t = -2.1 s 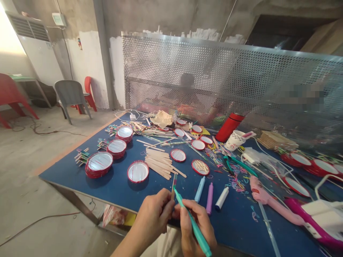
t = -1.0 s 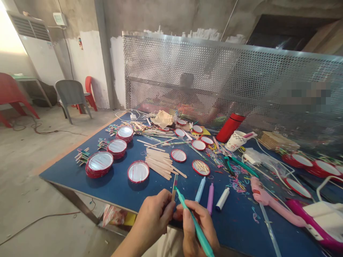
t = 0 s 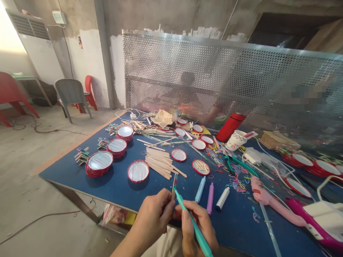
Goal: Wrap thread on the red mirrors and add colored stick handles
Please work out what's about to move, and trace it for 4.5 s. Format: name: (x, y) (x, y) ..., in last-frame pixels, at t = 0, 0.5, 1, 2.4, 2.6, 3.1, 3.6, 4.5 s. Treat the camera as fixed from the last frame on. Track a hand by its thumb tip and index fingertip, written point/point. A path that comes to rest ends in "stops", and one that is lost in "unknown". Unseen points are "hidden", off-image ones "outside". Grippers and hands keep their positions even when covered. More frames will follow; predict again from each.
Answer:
wooden craft stick with colored stripes: (173, 194) (173, 194) (173, 194) (174, 194) (164, 191) (171, 190) stops
teal marker: (193, 224) (195, 224) (195, 222) (198, 226) (183, 216) (222, 205) (224, 189) (235, 205)
left hand: (172, 201)/(170, 210) (173, 201)/(169, 211) (172, 199)/(169, 209) (173, 200)/(170, 210) (171, 193)/(169, 202) (174, 194)/(171, 203) (171, 195)/(170, 202) (170, 194)/(168, 203)
right hand: (187, 206)/(182, 203) (187, 207)/(183, 202) (187, 207)/(183, 202) (189, 208)/(186, 203) (180, 209)/(179, 199) (222, 201)/(216, 186) (221, 195)/(217, 192) (202, 187)/(195, 187)

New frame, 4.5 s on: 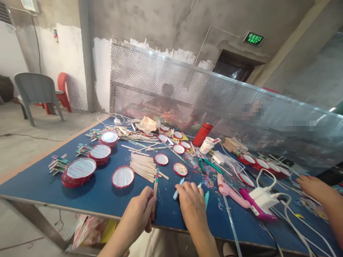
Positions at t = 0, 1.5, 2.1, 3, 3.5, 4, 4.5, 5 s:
light blue marker: (178, 189) (181, 205) (188, 197) (186, 199) (175, 191) stops
white marker with dark blue end: (199, 187) (199, 187) (199, 187) (199, 187) (201, 187) (197, 188) (185, 189) (183, 198)
right hand: (183, 188)/(177, 189) (178, 197)/(176, 202) (185, 195)/(183, 191) (183, 196)/(181, 192) (198, 188)/(197, 186) (200, 193)/(200, 185) (184, 196)/(180, 186) (181, 202)/(176, 194)

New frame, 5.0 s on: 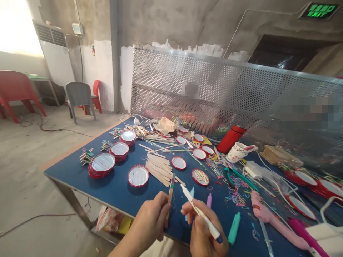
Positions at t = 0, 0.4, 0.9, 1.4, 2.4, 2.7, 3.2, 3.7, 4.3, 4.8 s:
white marker with dark blue end: (201, 213) (193, 226) (189, 222) stops
right hand: (199, 215)/(193, 204) (186, 212)/(185, 211) (184, 209)/(181, 210) (186, 208)/(183, 209) (185, 207)/(182, 208) (186, 209)/(183, 208) (183, 208)/(180, 208) (187, 205)/(183, 207) (186, 208)/(183, 208) (186, 208)/(182, 208)

